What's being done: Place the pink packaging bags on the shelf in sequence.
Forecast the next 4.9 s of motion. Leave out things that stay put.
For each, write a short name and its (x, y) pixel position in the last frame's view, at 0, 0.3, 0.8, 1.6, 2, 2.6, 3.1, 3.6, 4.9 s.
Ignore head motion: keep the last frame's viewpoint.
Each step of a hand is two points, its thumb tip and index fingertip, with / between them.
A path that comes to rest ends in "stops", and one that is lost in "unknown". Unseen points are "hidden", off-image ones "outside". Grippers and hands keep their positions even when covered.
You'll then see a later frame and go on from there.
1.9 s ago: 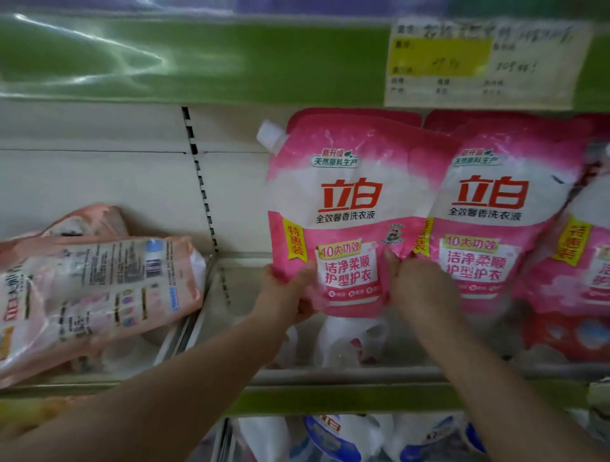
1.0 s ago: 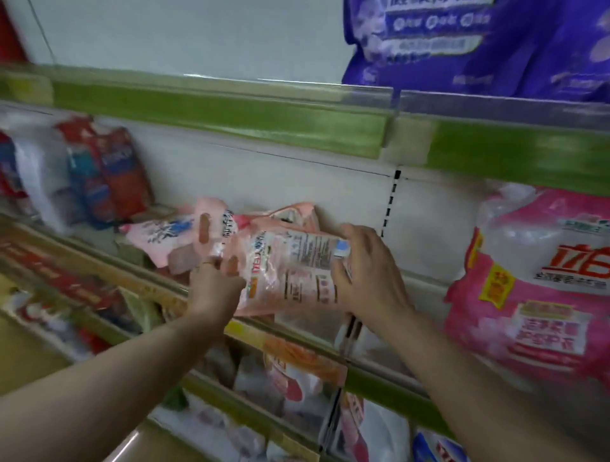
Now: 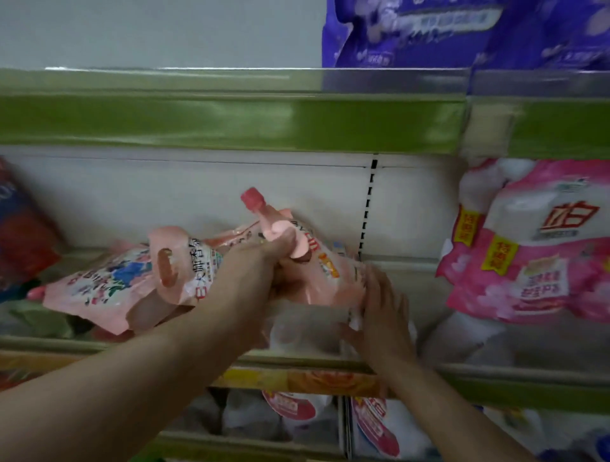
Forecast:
peach-pink floral detergent pouch: (310, 264) (377, 229) (383, 213) (385, 208) (337, 221) stops
peach-pink floral detergent pouch: (202, 262) (202, 262) (202, 262) (202, 262) (233, 264) (238, 270) (268, 248) (382, 234) (396, 231)
left hand: (295, 232)/(307, 243) (388, 190)/(397, 185) (383, 271)/(365, 243) (350, 274)/(335, 249) (228, 273)/(184, 256) (220, 307)/(221, 300) (278, 293)/(241, 259) (358, 242)/(316, 188) (315, 272)/(296, 268)
right hand: (329, 315)/(365, 259) (397, 254)/(393, 244) (413, 216)/(408, 226) (395, 255)/(419, 230) (295, 240)/(297, 211) (227, 244)/(227, 237) (308, 232)/(305, 236) (440, 244)/(428, 242) (391, 258)/(407, 240)

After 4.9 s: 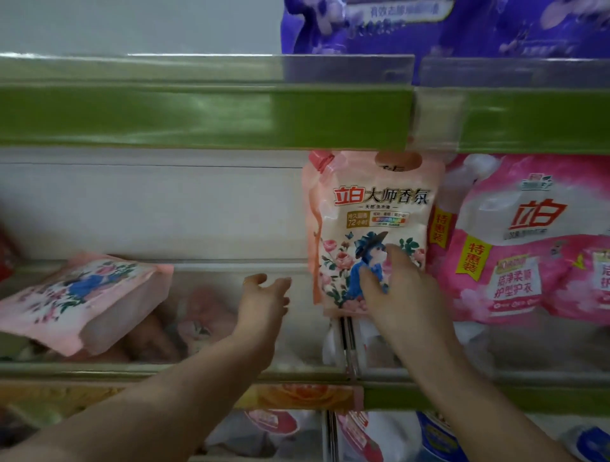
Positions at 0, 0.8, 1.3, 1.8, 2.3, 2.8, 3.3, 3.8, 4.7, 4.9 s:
peach-pink floral detergent pouch: (86, 300) (85, 299) (104, 299) (163, 308) (168, 307) (233, 260) (370, 272) (377, 264) (376, 256) (384, 258)
left hand: (286, 279)/(267, 275) (50, 320)/(14, 347) (76, 299)/(86, 316) (143, 303)/(130, 319) (147, 314)/(138, 322) (215, 301)/(198, 271) (343, 301)/(338, 276) (360, 279)/(332, 267) (365, 333)/(323, 317) (368, 341)/(348, 350)
right hand: (361, 262)/(378, 243) (107, 232)/(127, 228) (112, 287)/(130, 279) (137, 252)/(178, 252) (149, 261)/(161, 255) (256, 243)/(273, 243) (412, 267)/(428, 243) (423, 244)/(430, 222) (400, 310)/(410, 283) (423, 310)/(430, 294)

